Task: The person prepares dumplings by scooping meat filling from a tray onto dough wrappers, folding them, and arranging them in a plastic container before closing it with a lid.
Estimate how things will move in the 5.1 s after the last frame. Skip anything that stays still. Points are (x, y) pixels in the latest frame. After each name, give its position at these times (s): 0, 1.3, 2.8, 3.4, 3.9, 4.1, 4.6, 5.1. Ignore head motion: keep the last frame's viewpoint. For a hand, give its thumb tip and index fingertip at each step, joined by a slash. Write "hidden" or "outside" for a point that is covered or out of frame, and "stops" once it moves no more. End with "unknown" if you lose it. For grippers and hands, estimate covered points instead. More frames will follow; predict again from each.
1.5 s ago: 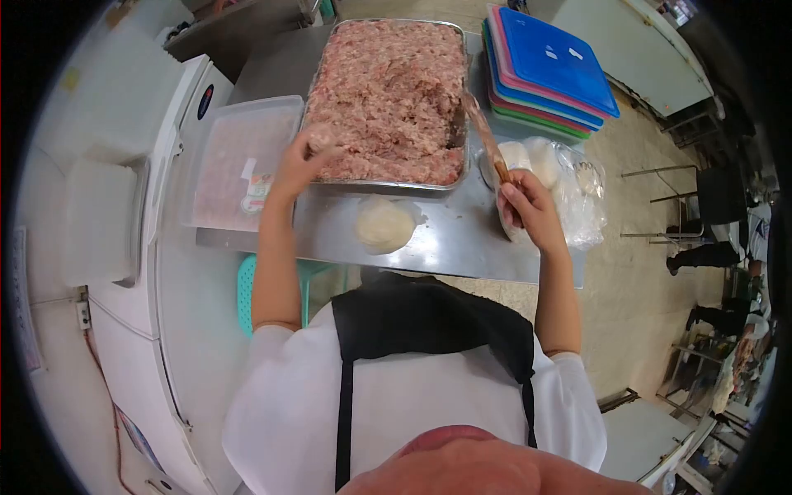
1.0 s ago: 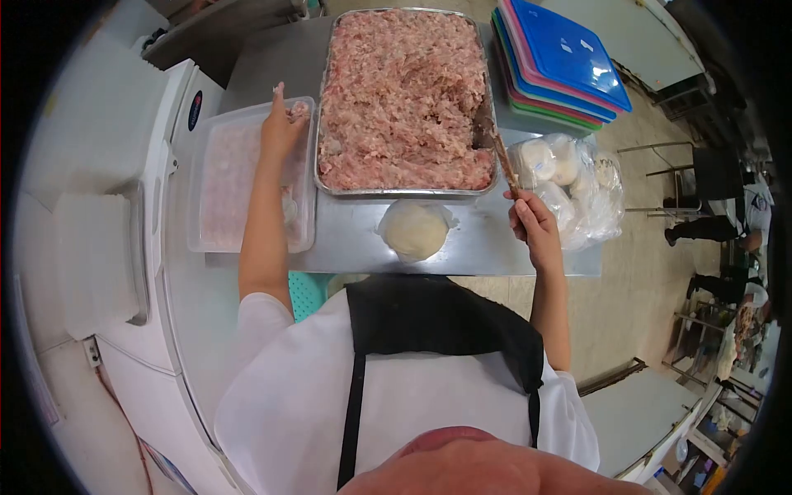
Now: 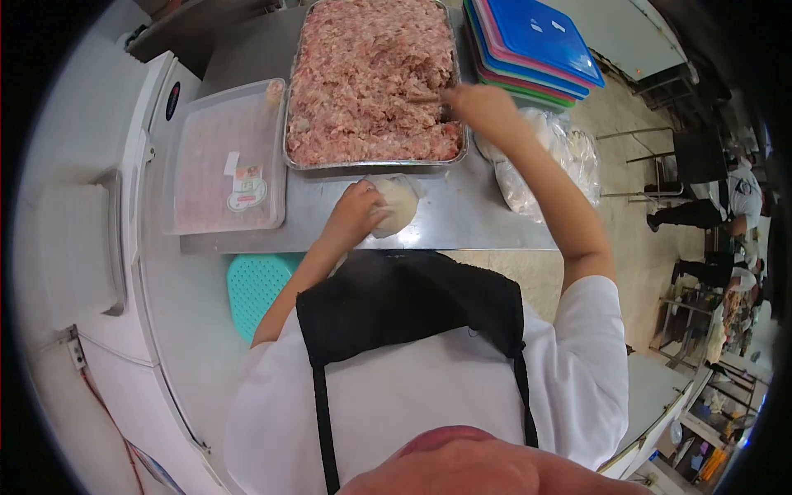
wooden-handled spreading knife: (433, 99) (420, 117) (389, 112) (417, 127) (421, 141) (413, 138) (379, 124) (444, 126)
dumpling wrapper / meat dumpling: (391, 204) (352, 174) (322, 104) (360, 131) (362, 139) (363, 139) (330, 117) (253, 95)
left hand: (385, 213)/(383, 201) (349, 165)/(355, 166) (316, 94)/(328, 76) (383, 144)/(371, 120) (385, 155)/(376, 111) (381, 161)/(372, 129) (355, 134)/(343, 108) (257, 100)/(242, 75)
right hand: (459, 106)/(456, 102) (445, 132)/(446, 132) (423, 127)/(420, 123) (451, 145)/(447, 134) (458, 159)/(451, 149) (450, 148)/(446, 134) (419, 139)/(418, 129) (451, 133)/(445, 132)

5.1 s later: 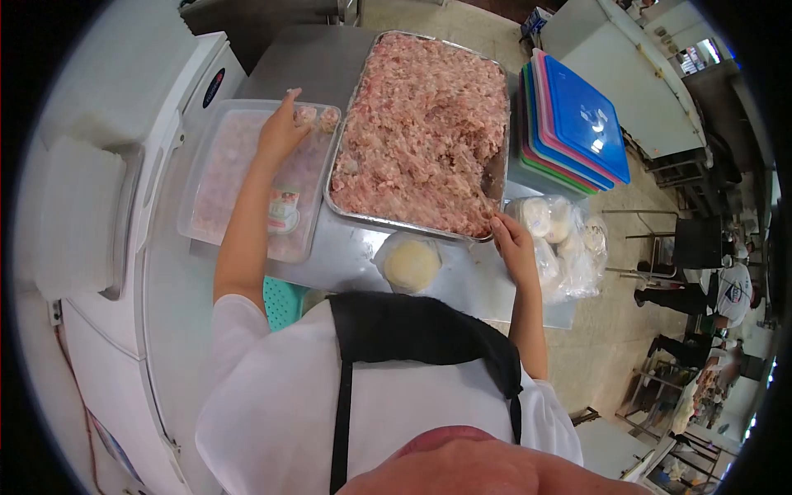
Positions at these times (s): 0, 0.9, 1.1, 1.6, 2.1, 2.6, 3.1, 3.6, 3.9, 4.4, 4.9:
wooden-handled spreading knife: (488, 208) (458, 221) (458, 222) (467, 230) (484, 225) (442, 201) (465, 210) (458, 198) (475, 200) (448, 216) (476, 207)
dumpling wrapper / meat dumpling: (411, 264) (417, 263) (419, 264) (418, 254) (369, 207) (404, 164) (405, 180) (405, 160) (417, 153) (409, 194) (410, 187)
left hand: (309, 124)/(299, 91) (418, 286)/(423, 272) (416, 280)/(421, 264) (415, 251)/(417, 249) (359, 194)/(364, 179) (358, 136)/(400, 132) (370, 148)/(415, 156) (377, 124)/(417, 131) (419, 164)/(431, 137) (422, 216)/(429, 193) (433, 202)/(426, 166)
right hand: (494, 218)/(486, 213) (469, 234)/(476, 237) (466, 228)/(472, 234) (470, 215)/(465, 237) (488, 209)/(471, 224) (457, 227)/(457, 215) (486, 231)/(489, 226) (485, 238)/(487, 215) (497, 220)/(491, 210) (471, 241)/(463, 229) (503, 223)/(500, 220)

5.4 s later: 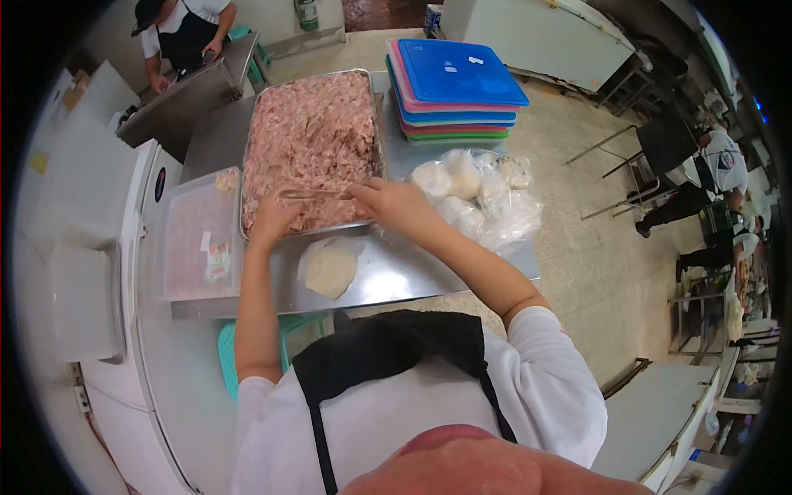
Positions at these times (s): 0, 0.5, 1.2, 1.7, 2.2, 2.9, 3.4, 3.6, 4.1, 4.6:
wooden-handled spreading knife: (327, 194) (297, 200) (294, 235) (333, 238) (349, 195) (337, 202) (323, 176) (307, 184) (272, 182) (283, 206)
dumpling wrapper / meat dumpling: (288, 198) (249, 214) (199, 212) (213, 184) stops
dumpling wrapper / meat dumpling: (330, 269) (330, 269) (330, 269) (330, 269) (330, 269) (315, 246) (293, 184) (276, 187) (255, 177) (255, 200)
left hand: (304, 207)/(298, 195) (271, 222)/(263, 192) (203, 220)/(196, 202) (218, 183)/(201, 160) (295, 275)/(298, 257) (303, 250)/(307, 244) (260, 173)/(285, 160) (231, 172)/(268, 160) (222, 153)/(258, 144) (270, 210)/(273, 180)
right hand: (359, 209)/(353, 193) (330, 217)/(329, 202) (297, 246)/(303, 231) (339, 262)/(344, 261) (367, 203)/(376, 205) (346, 213)/(353, 210) (332, 183)/(334, 183) (330, 195)/(334, 187) (303, 201)/(302, 187) (302, 224)/(300, 213)

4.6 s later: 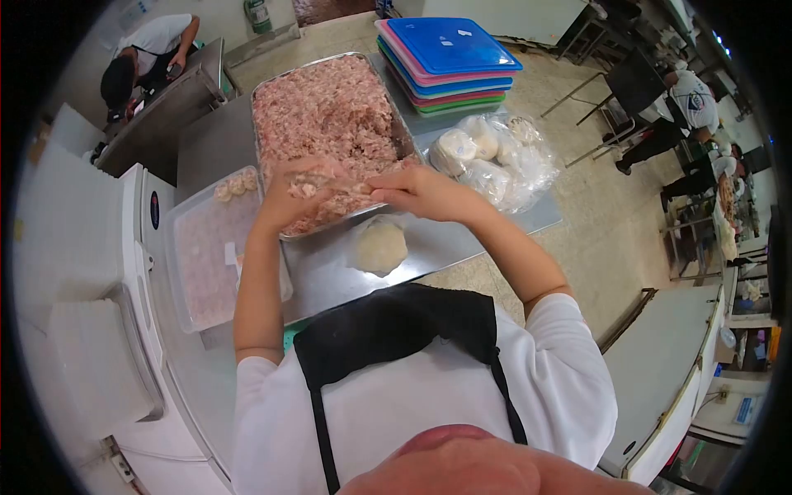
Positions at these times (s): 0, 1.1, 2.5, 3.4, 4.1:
wooden-handled spreading knife: (350, 184) (393, 186) (388, 206) (389, 182) (382, 171)
dumpling wrapper / meat dumpling: (306, 187) (341, 201) (208, 200) stops
round dumpling wrapper: (380, 246) (380, 246) (380, 246) (389, 241) (342, 211)
left hand: (325, 195)/(321, 162) (357, 207)/(341, 181) (215, 198)/(194, 180) (387, 256)/(386, 241) (331, 210)/(332, 195)
right hand: (380, 198)/(368, 189) (428, 183)/(419, 177) (408, 234)/(405, 223) (400, 188)/(405, 188) (397, 168)/(404, 172)

